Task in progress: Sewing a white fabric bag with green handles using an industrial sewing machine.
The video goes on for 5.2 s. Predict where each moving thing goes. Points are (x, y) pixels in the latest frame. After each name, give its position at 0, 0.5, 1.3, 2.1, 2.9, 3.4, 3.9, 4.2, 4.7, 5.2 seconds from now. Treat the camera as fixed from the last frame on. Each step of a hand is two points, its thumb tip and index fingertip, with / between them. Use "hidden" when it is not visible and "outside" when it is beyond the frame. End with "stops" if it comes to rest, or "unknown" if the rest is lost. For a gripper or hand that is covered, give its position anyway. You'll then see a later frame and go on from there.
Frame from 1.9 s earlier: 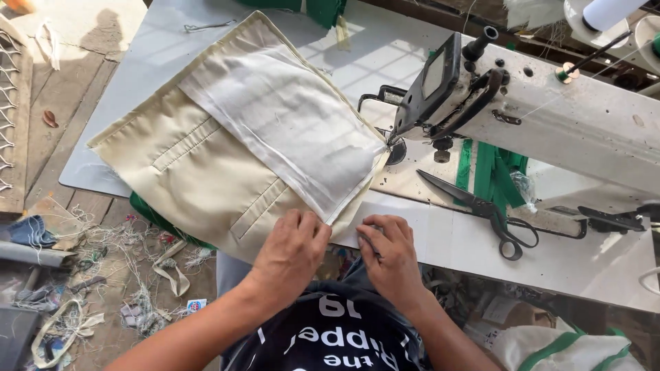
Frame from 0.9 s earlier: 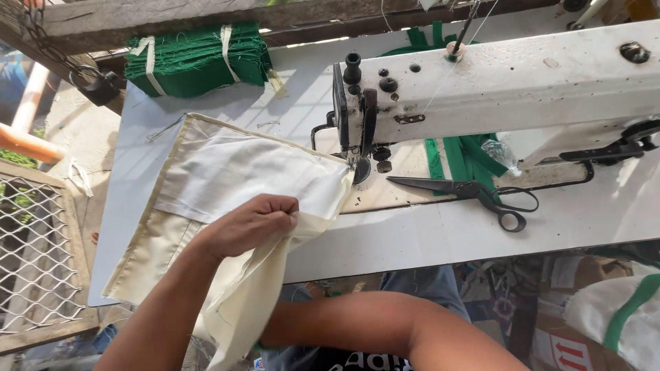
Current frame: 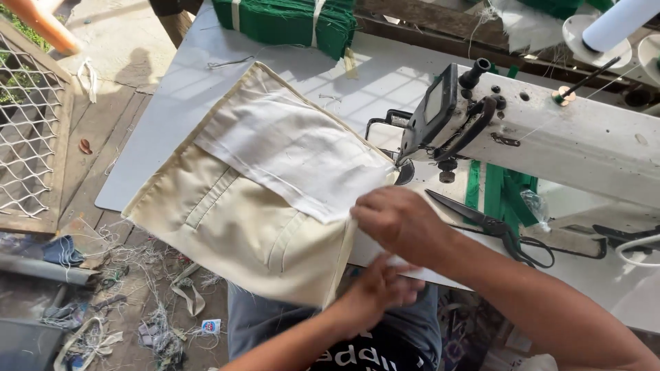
cream fabric bag with green handles: (258, 183) (268, 164) (251, 150) (265, 162) (260, 168) stops
left hand: (392, 274)/(399, 248) (378, 226)/(376, 195) (308, 224)/(311, 217) (345, 228)/(339, 230) (336, 229)/(327, 227) (335, 228)/(329, 230) (329, 224)/(329, 231) (333, 226)/(331, 233) (330, 227)/(321, 239) (327, 234)/(316, 245)
right hand: (363, 219)/(359, 221) (350, 241)/(351, 238) (336, 215)/(340, 220) (383, 206)/(376, 201) (348, 214)/(339, 210) (347, 214)/(335, 211) (346, 211)/(342, 213) (349, 213)/(345, 215) (348, 214)/(352, 216) (343, 214)/(351, 215)

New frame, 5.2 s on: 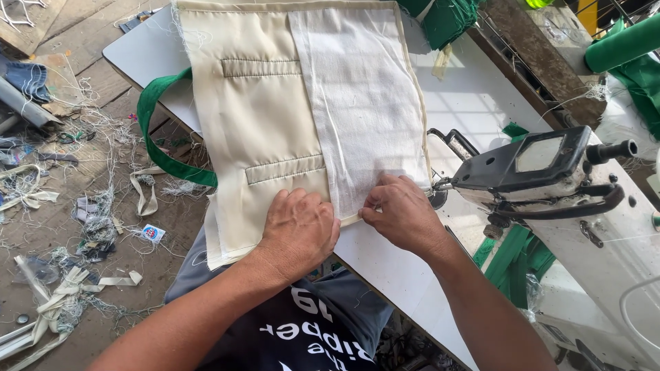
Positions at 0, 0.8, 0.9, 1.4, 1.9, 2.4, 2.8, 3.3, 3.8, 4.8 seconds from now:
cream fabric bag with green handles: (305, 117) (309, 120) (308, 121) (282, 185) (290, 201) (292, 204) (291, 205) (281, 200) (284, 197) (295, 187)
left hand: (337, 221)/(319, 225) (331, 228)/(316, 227) (322, 242)/(312, 229) (413, 236)/(404, 238) (414, 222)/(423, 215) (412, 237)/(423, 236) (405, 246)/(409, 247) (401, 254)/(425, 224) (399, 251)/(417, 220) (403, 242)/(418, 218)
right hand: (362, 210)/(368, 214) (338, 237)/(340, 222) (333, 241)/(341, 223) (380, 291)/(376, 279) (393, 300)/(389, 290) (395, 301)/(390, 291) (394, 304)/(386, 288) (372, 301)/(375, 284) (375, 300)/(374, 284) (377, 292)/(377, 278)

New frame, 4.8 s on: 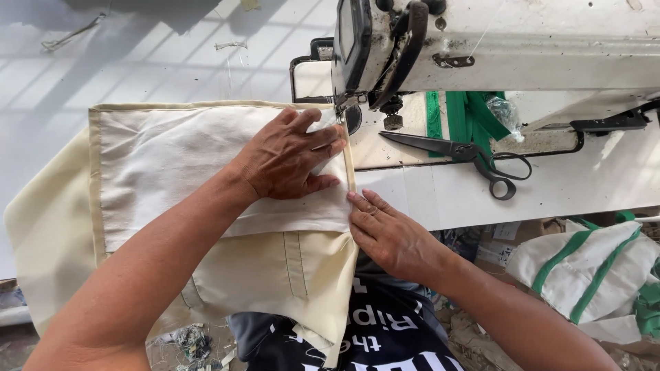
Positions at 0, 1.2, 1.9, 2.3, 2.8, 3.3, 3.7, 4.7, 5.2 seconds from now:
cream fabric bag with green handles: (206, 227) (207, 232) (209, 230) (204, 211) (204, 200) (201, 178) (203, 175) (199, 115) (181, 125)
left hand: (339, 180)/(339, 144) (340, 209)/(348, 184) (340, 222)/(347, 183) (336, 197)/(347, 161) (329, 188)/(338, 163) (327, 165)/(333, 154) (326, 178)/(338, 170) (296, 172)/(290, 140) (309, 190)/(302, 199)
right hand: (354, 236)/(346, 224) (357, 237)/(346, 222) (360, 239)/(347, 222) (353, 214)/(342, 200) (351, 207)/(342, 194) (346, 185)/(341, 175) (347, 191)/(342, 181) (340, 143)/(338, 141) (337, 192)/(341, 177)

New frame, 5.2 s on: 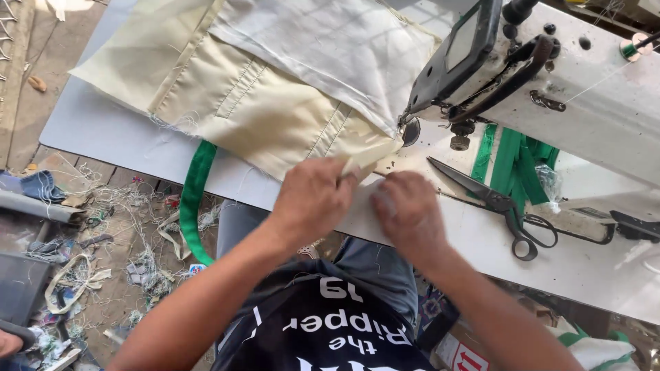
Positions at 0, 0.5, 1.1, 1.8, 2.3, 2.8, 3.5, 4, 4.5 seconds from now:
cream fabric bag with green handles: (273, 74) (277, 69) (274, 90) (279, 93) (277, 90) (278, 91) (286, 92) (285, 85) (270, 92)
left hand: (355, 175)/(343, 181) (345, 211)/(353, 196) (347, 215)/(332, 223) (332, 222)/(337, 223) (327, 225)/(336, 236) (332, 229)/(334, 239) (343, 226)/(338, 240) (355, 230)/(355, 245) (379, 161)/(373, 163)
right hand: (375, 188)/(382, 177) (238, 294)/(232, 289) (366, 188)/(355, 183) (364, 195)/(354, 196) (362, 198)/(361, 197) (364, 202)/(365, 197) (355, 197)/(363, 187) (352, 227)/(350, 217) (381, 234)/(375, 230)

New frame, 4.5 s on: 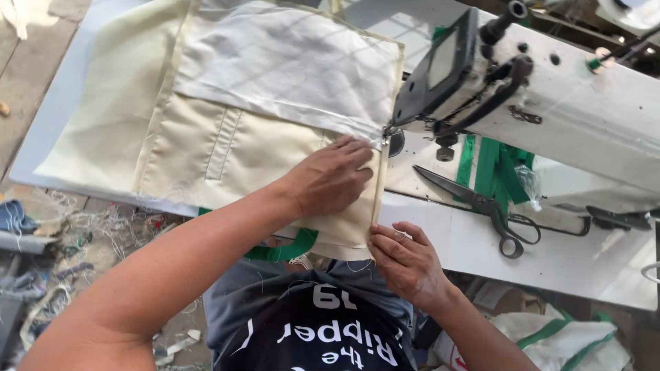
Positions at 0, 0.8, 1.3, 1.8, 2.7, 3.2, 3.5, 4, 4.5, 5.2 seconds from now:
cream fabric bag with green handles: (253, 115) (268, 115) (267, 118) (271, 119) (264, 119) (269, 120) (268, 112) (275, 103) (282, 86) (277, 84)
left hand: (365, 177)/(359, 179) (359, 246)/(377, 234) (367, 178)/(377, 168) (346, 243)/(362, 234) (361, 228)/(380, 205) (354, 212)/(373, 191) (356, 203)/(378, 184) (360, 184)/(372, 180) (373, 173)/(370, 167) (352, 189)/(360, 192)
right hand: (373, 250)/(367, 246) (377, 252)/(371, 246) (383, 251)/(374, 247) (375, 257)/(369, 246) (371, 260)/(368, 249) (366, 261)/(363, 249) (370, 247)/(366, 236) (372, 233)/(369, 223) (374, 200)/(372, 192) (364, 227)/(370, 203)

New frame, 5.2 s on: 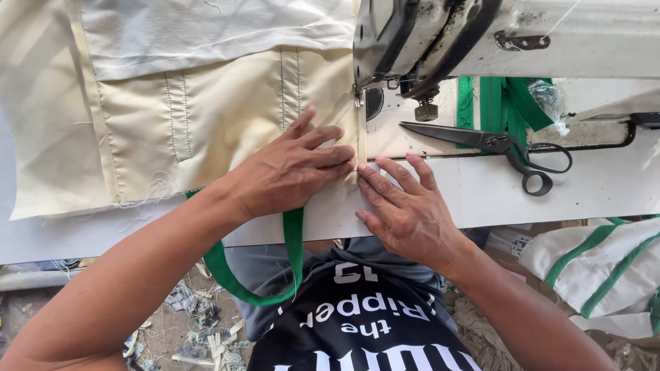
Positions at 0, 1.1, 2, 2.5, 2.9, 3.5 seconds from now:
cream fabric bag with green handles: (201, 74) (204, 67) (205, 58) (182, 56) (40, 177) (54, 202)
black scissors: (495, 142) (495, 142) (495, 142) (496, 140) (497, 145) (387, 207)
left hand: (332, 170)/(344, 168) (330, 120)/(351, 114) (340, 90)/(359, 51) (310, 79)/(323, 53) (241, 164)/(232, 166) (246, 225)/(255, 206)
right hand: (355, 209)/(356, 179) (350, 161)/(362, 125) (481, 162)/(510, 132) (517, 166)/(528, 140) (533, 189)/(525, 153) (400, 259)/(403, 245)

